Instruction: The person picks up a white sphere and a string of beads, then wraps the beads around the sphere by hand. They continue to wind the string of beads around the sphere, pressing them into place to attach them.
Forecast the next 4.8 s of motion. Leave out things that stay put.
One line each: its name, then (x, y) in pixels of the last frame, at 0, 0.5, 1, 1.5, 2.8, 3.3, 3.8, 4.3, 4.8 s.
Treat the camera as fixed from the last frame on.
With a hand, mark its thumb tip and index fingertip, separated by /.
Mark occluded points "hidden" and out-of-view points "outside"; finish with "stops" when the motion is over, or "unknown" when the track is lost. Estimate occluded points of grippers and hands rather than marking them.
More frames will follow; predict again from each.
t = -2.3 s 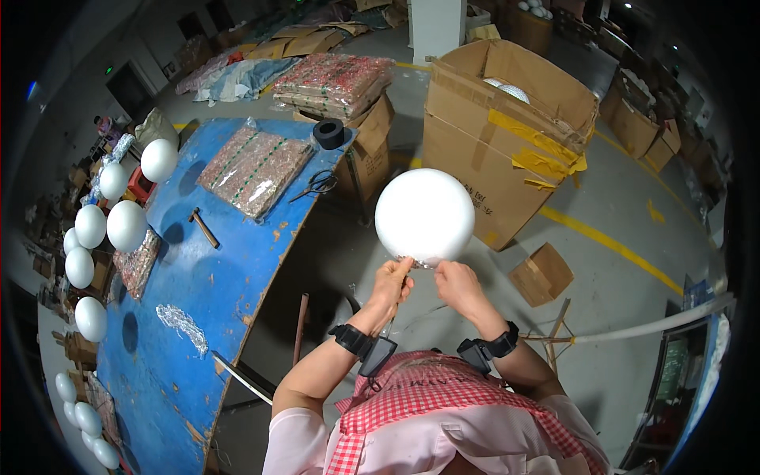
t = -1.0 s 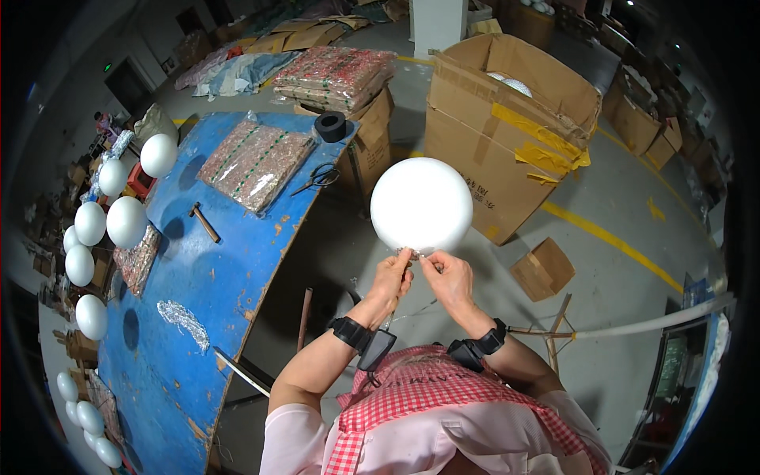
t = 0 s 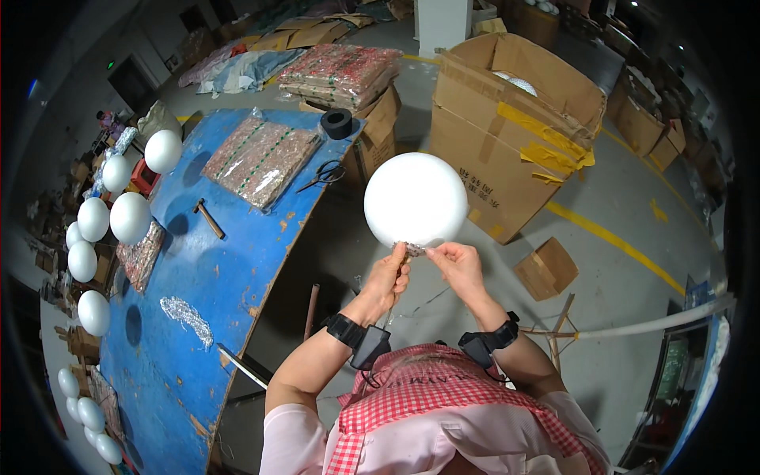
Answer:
white foam sphere on a stick: (416, 201) (435, 170) (415, 176) (423, 192) (397, 196) (404, 197) (410, 192) (405, 207) (391, 208)
string of shiny silver beads: (419, 251) (440, 229) (424, 233) (422, 248) (424, 259) (412, 263) stops
left hand: (401, 243)/(408, 262) (419, 251)/(420, 234) (415, 236)/(416, 245) (411, 245)/(410, 261) (388, 249)/(387, 266) (391, 252)/(389, 268) (396, 253)/(390, 268) (386, 252)/(393, 273) (371, 250)/(383, 273)
right hand: (429, 254)/(432, 261) (445, 229)/(442, 235) (428, 234)/(432, 235) (434, 259)/(435, 254) (431, 271)/(430, 273) (420, 266)/(414, 269) (418, 266)/(413, 268) (417, 272)/(422, 273) (419, 267)/(419, 271)

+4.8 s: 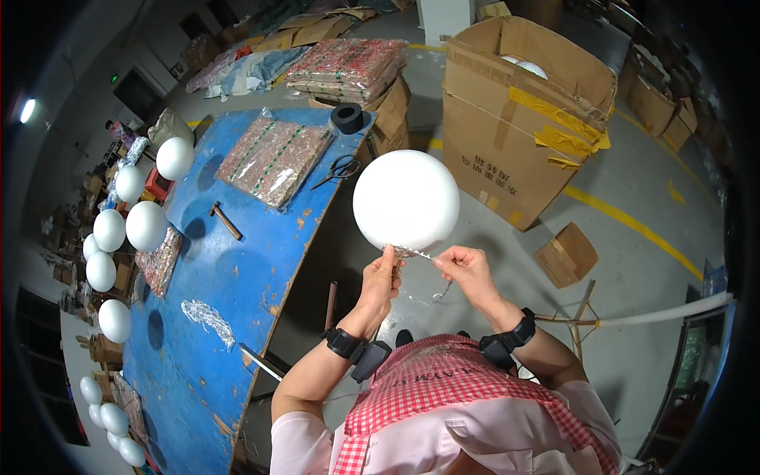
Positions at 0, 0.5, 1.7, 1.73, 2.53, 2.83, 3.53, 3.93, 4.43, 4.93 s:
white foam sphere on a stick: (406, 201) (409, 204) (435, 109) (433, 104) (400, 85) (398, 89) (380, 120) (362, 149) (355, 203) (345, 204)
string of shiny silver beads: (425, 255) (426, 252) (446, 186) (442, 182) (419, 157) (414, 155) (394, 180) (371, 203) (357, 264) (358, 265)
left hand: (388, 244)/(402, 267) (388, 246)/(406, 268) (395, 229)/(409, 210) (392, 225)/(407, 206) (373, 203)/(389, 182) (373, 201)/(388, 182) (362, 226)/(374, 209) (351, 251)/(360, 240) (341, 281)/(338, 283) (342, 256)/(324, 255)
right hand: (437, 260)/(438, 264) (438, 254)/(443, 260) (458, 188)/(455, 192) (456, 184)/(453, 188) (429, 161)/(427, 162) (427, 162)/(424, 163) (404, 184)/(402, 185) (379, 211)/(380, 209) (365, 269)/(368, 267) (371, 280)/(379, 280)

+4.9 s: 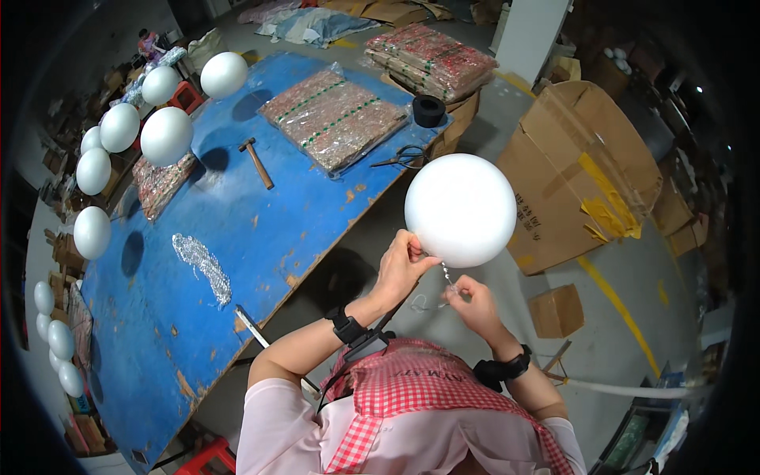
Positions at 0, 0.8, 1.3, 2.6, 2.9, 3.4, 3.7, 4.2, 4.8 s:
white foam sphere on a stick: (461, 210) (465, 213) (468, 215) (468, 225) (468, 227) (469, 226) (467, 223) stops
string of shiny silver beads: (446, 274) (463, 278) (459, 272) (457, 293) (452, 298) (455, 291) (459, 292) (457, 299) (458, 292)
left hand: (437, 260)/(417, 253) (424, 255)/(413, 242) (427, 250)/(411, 239) (414, 253)/(405, 244) (422, 260)/(417, 255) (420, 255)/(415, 249) (409, 249)/(416, 250) (420, 259)/(431, 255) (416, 251)/(411, 249)
right hand: (452, 292)/(457, 294) (476, 289)/(476, 297) (470, 284)/(472, 291) (471, 318)/(466, 320) (466, 323)/(465, 323) (465, 309)/(468, 310) (473, 302)/(475, 302) (473, 323)/(474, 324) (477, 311)/(481, 310)

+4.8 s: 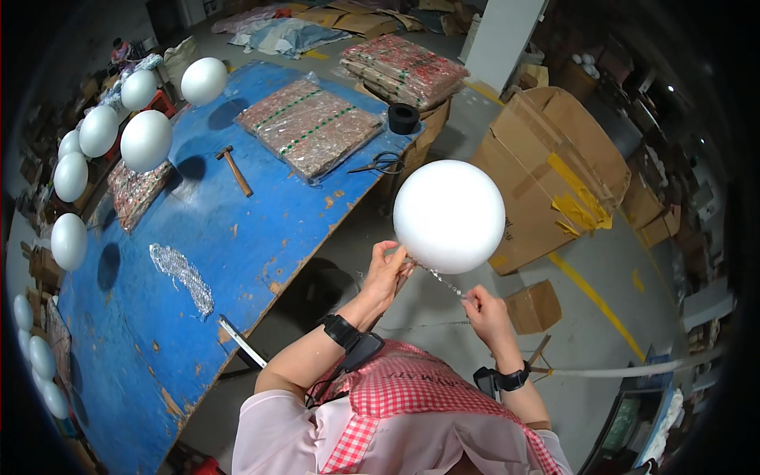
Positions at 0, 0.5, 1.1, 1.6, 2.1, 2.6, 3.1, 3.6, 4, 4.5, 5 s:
string of shiny silver beads: (448, 284) (452, 290) (459, 281) (451, 279) (450, 286) (453, 274) (454, 299) (462, 283) (452, 271) (443, 282) (454, 279)
left hand: (406, 246)/(399, 246) (398, 252)/(399, 249) (407, 253)/(401, 246) (404, 255)/(403, 250) (418, 258)/(405, 246) (404, 245)/(398, 241) (416, 255)/(406, 249) (406, 247)/(401, 246) (402, 247)/(399, 244) (410, 257)/(399, 251) (405, 255)/(392, 247)
right hand: (467, 301)/(470, 300) (475, 311)/(469, 316) (484, 296)/(485, 289) (473, 295)/(468, 295) (466, 308)/(468, 306) (467, 290)/(461, 295) (477, 337)/(476, 334) (484, 307)/(487, 305) (465, 281)/(468, 280) (457, 295)/(455, 298) (466, 297)/(457, 302)

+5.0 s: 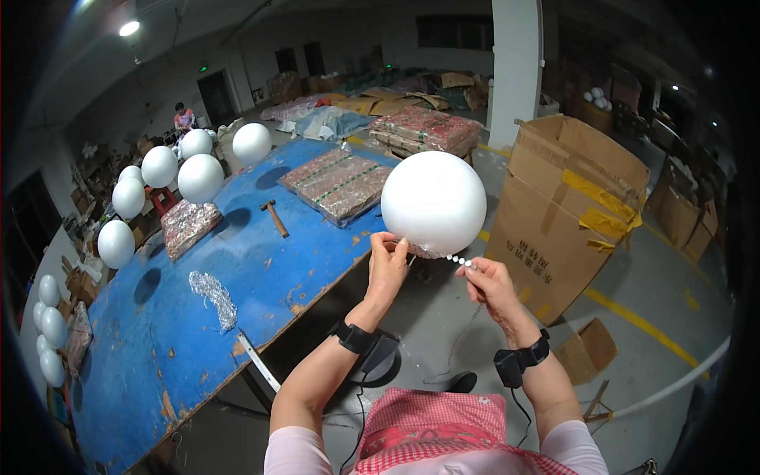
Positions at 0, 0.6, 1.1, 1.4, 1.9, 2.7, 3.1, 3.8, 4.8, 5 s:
white foam sphere on a stick: (433, 204) (434, 207) (434, 207) (435, 210) (436, 209) (441, 212) stops
left hand: (404, 242)/(393, 239) (413, 245)/(395, 238) (409, 241)/(393, 240) (398, 237)/(394, 241) (406, 237)/(392, 237) (404, 234)/(387, 235) (422, 241)/(399, 235) (414, 236)/(398, 236) (432, 249)/(400, 233) (432, 249)/(400, 232)
right hand: (467, 270)/(460, 279) (471, 267)/(471, 265) (463, 261)/(467, 262) (461, 268)/(461, 274) (470, 269)/(470, 267) (476, 272)/(475, 272) (483, 276)/(479, 280) (479, 277)/(482, 277) (464, 275)/(461, 282) (471, 261)/(460, 271)

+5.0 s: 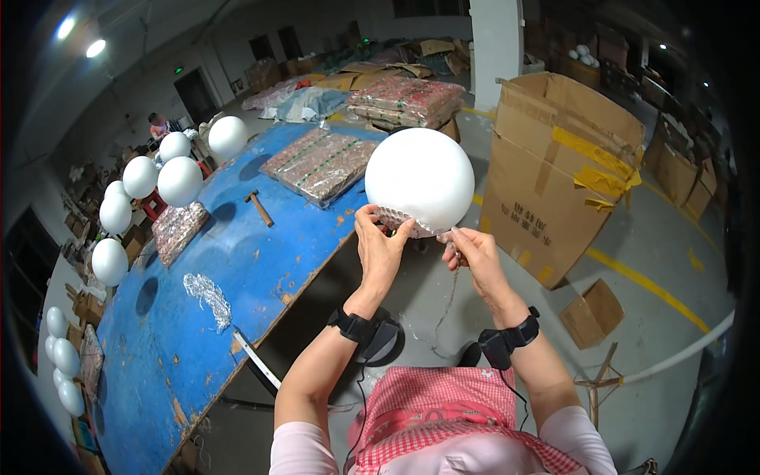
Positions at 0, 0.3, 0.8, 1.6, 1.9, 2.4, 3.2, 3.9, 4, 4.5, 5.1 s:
left hand: (411, 223)/(375, 209) (415, 225)/(378, 208) (416, 228)/(379, 210) (393, 214)/(374, 212) (396, 214)/(380, 214) (393, 214)/(381, 213) (398, 231)/(377, 213) (396, 228)/(383, 214) (397, 232)/(383, 214) (394, 234)/(380, 216) (419, 228)/(364, 208)
right hand: (454, 234)/(444, 245) (454, 239)/(449, 241) (444, 233)/(432, 240) (440, 245)/(442, 251) (446, 244)/(448, 250) (448, 246)/(453, 251) (443, 242)/(449, 251) (438, 235)/(443, 245) (438, 235)/(443, 245) (433, 232)/(440, 244) (436, 240)/(441, 250)

